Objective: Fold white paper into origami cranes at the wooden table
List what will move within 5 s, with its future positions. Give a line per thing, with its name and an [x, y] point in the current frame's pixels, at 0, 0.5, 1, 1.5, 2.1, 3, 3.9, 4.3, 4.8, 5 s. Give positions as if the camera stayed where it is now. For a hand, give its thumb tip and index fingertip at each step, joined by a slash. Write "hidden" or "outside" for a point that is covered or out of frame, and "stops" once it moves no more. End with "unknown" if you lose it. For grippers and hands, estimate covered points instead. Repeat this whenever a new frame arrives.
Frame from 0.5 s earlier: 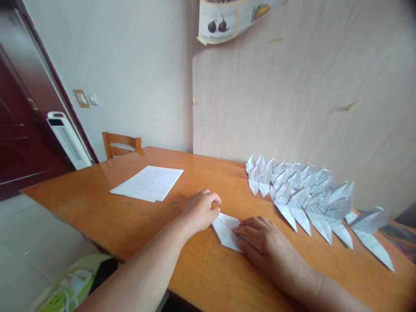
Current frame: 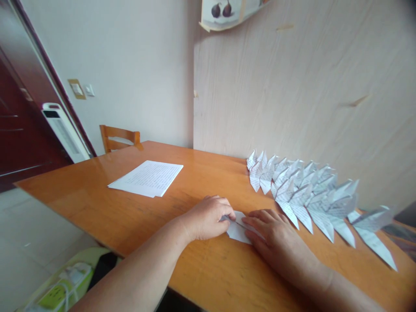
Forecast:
left hand: [227, 221]/[236, 222] [228, 224]/[235, 225] [232, 226]/[231, 232] [230, 225]/[239, 231] [226, 234]/[232, 232] [227, 228]/[227, 232] [232, 230]/[231, 230] [233, 226]/[228, 229] [231, 224]/[229, 228] [230, 223]/[230, 227]
right hand: [251, 232]/[241, 225] [248, 237]/[243, 242] [247, 239]/[244, 242] [251, 237]/[249, 243] [243, 244]/[239, 244] [243, 238]/[242, 247] [245, 232]/[249, 243] stops

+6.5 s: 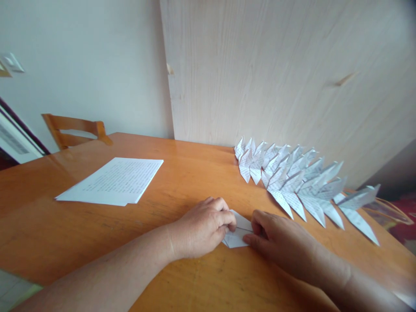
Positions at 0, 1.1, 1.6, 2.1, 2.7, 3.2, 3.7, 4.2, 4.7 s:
partly folded white paper crane: [238, 230] [235, 228] [233, 228] [230, 229] stops
left hand: [228, 227]/[234, 235] [226, 229]/[235, 234] [222, 226]/[230, 227] [202, 227]/[210, 232] [211, 231]/[210, 230] stops
right hand: [252, 236]/[260, 238] [241, 251]/[236, 255] [237, 254]/[233, 254] [237, 255]/[234, 257] [235, 254]/[227, 249] [232, 254]/[222, 245] [234, 258]/[221, 242] [231, 258]/[221, 244] [230, 257]/[216, 238]

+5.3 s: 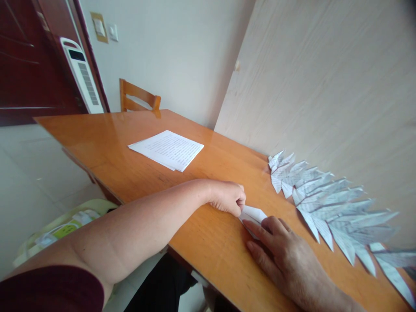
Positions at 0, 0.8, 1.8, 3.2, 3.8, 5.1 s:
partly folded white paper crane: [255, 221] [255, 221] [257, 223] [259, 223] [262, 224] [259, 236]
left hand: [235, 215]/[238, 217] [235, 213]/[237, 217] [245, 218]/[239, 216] [260, 227]/[242, 213] [255, 225]/[241, 211] [268, 247]/[255, 223]
right hand: [254, 244]/[244, 227] [252, 241]/[242, 222] [263, 240]/[256, 225] [278, 250]/[257, 239] [296, 261]/[283, 264] [280, 248]/[272, 242]

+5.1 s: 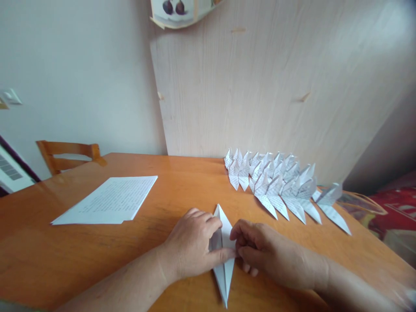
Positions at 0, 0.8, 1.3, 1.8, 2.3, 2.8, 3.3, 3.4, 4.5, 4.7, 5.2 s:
partly folded white paper crane: [224, 250] [227, 244] [226, 232] [227, 231] [229, 231] [225, 230] [223, 231] stops
left hand: [234, 257]/[219, 238] [228, 281]/[231, 239] [202, 247]/[225, 239] [216, 253]/[225, 241] [216, 252]/[224, 242] [212, 246]/[226, 231] [220, 250]/[224, 234] [220, 250]/[224, 233] [216, 241]/[213, 240] [215, 238]/[213, 240] [216, 246]/[214, 240]
right hand: [243, 252]/[235, 250] [242, 234]/[231, 234] [243, 238]/[235, 237] [242, 228]/[231, 222] [242, 223]/[237, 224] [244, 225]/[236, 225] [234, 233]/[231, 230] [234, 233]/[231, 230] [233, 240]/[232, 250] [233, 235]/[233, 247] [231, 240]/[228, 246]

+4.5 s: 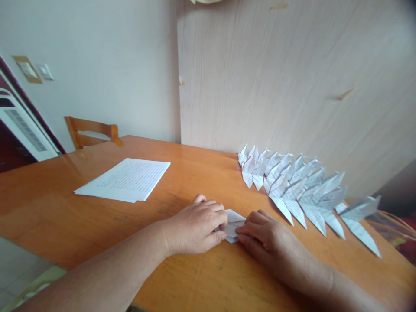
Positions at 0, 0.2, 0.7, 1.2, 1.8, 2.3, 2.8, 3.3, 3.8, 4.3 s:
left hand: [226, 236]/[223, 234] [225, 232]/[223, 234] [225, 240]/[224, 234] [225, 227]/[224, 232] [223, 226]/[221, 230] [222, 227]/[222, 226] [225, 225]/[231, 229] [223, 226]/[231, 229] [224, 226]/[231, 230] [224, 225]/[229, 226]
right hand: [244, 237]/[241, 247] [244, 233]/[243, 244] [241, 237]/[238, 242] [239, 230]/[241, 240] [240, 229]/[242, 236] [241, 231]/[241, 233] [241, 230]/[246, 230] [247, 232]/[256, 232] [261, 235]/[267, 234] [241, 260]/[230, 222]

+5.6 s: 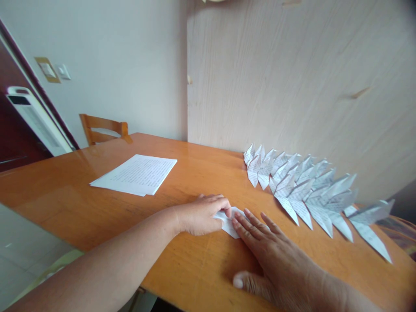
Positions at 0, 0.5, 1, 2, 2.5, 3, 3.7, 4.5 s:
partly folded white paper crane: [233, 223] [234, 223] [235, 222] [239, 223] [236, 223] [238, 224] [241, 222] [237, 231]
left hand: [218, 222]/[229, 218] [223, 222]/[229, 218] [221, 224]/[237, 219] [223, 223]/[237, 223] [222, 222]/[226, 210] [223, 224]/[229, 211] [227, 222]/[229, 215] [222, 239]/[231, 228]
right hand: [240, 282]/[234, 218] [239, 282]/[233, 219] [242, 283]/[235, 220] [261, 220]/[252, 218] [259, 226]/[255, 225] [256, 219]/[255, 219] [256, 221]/[255, 227] [252, 248]/[252, 247]

